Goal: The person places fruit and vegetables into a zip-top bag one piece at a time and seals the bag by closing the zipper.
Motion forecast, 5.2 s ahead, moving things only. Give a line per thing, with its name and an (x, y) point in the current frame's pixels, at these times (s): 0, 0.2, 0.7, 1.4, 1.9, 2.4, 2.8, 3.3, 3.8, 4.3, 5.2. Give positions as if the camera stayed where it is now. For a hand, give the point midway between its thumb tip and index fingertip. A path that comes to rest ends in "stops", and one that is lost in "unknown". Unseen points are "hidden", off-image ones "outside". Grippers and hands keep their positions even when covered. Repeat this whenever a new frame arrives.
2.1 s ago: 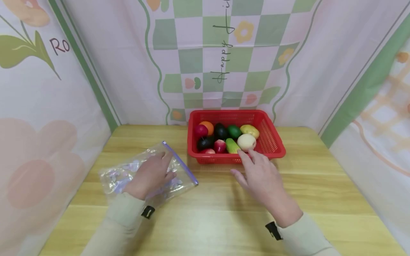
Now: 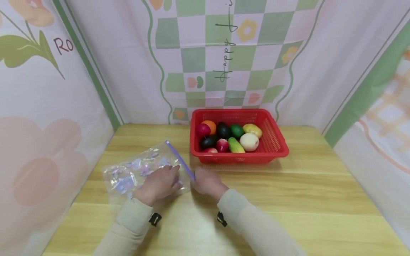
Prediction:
clear zip-top bag with purple zipper: (150, 174) (150, 174) (148, 176) (149, 177) (147, 177) (146, 177) (142, 181) (141, 183) (146, 185) (154, 186) (163, 183)
left hand: (189, 175) (188, 174) (183, 169) (184, 163) (186, 167) (185, 165) (180, 164) (178, 162) (178, 163) (183, 166) unknown
right hand: (203, 181) (201, 179) (197, 177) (198, 181) (197, 183) (194, 185) (194, 186) (195, 186) (189, 181) (192, 172) (206, 170)

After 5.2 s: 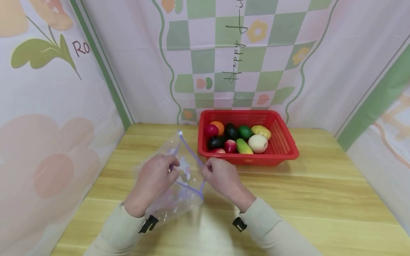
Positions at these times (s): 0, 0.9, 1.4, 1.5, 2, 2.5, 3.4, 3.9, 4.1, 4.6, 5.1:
right hand: (214, 170) (226, 171) (221, 173) (219, 173) (218, 173) (232, 154) (261, 141) (262, 144) (262, 145) (262, 146) (263, 142)

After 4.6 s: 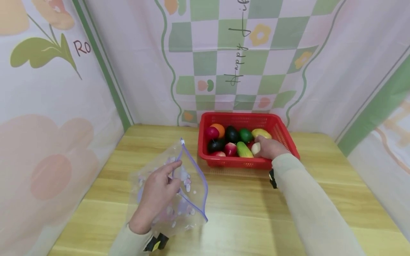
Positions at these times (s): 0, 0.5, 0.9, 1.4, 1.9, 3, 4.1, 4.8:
cream-white peach: (259, 148) (260, 145) (254, 136) (234, 139) (203, 164) (198, 176) hidden hidden
right hand: (263, 149) (264, 146) (258, 135) (239, 138) (211, 163) (203, 177) (210, 172) (209, 169)

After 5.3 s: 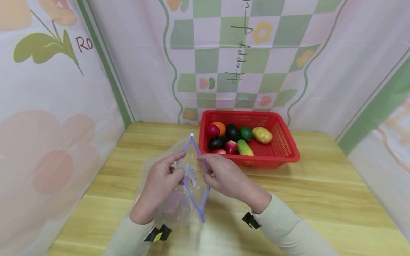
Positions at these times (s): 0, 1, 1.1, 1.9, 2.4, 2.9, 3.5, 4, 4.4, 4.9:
right hand: (209, 166) (224, 135) (224, 137) (219, 145) (222, 147) (223, 144) (226, 134) (222, 138) (219, 139) (216, 130)

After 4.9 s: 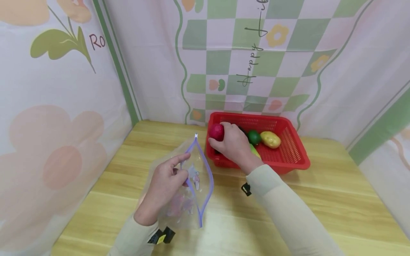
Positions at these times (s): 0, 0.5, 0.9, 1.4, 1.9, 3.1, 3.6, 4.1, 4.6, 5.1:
round crimson fruit: (217, 132) (207, 135) (195, 152) (195, 160) (194, 162) (187, 170) (172, 205) stops
right hand: (225, 133) (215, 136) (202, 153) (202, 160) (201, 161) (201, 167) (201, 166) (206, 156) (230, 138) (237, 145)

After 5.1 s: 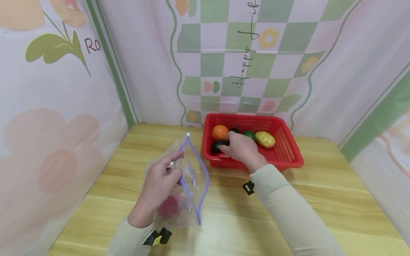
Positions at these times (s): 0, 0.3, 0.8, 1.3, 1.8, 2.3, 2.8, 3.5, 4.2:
glossy oblong red fruit: (221, 155) (221, 155) (221, 155) (219, 155) (218, 153) (220, 149) (220, 144) (219, 138) (212, 139)
right hand: (232, 145) (232, 154) (230, 155) (229, 157) (230, 158) (231, 154) (231, 151) (228, 143) (221, 143)

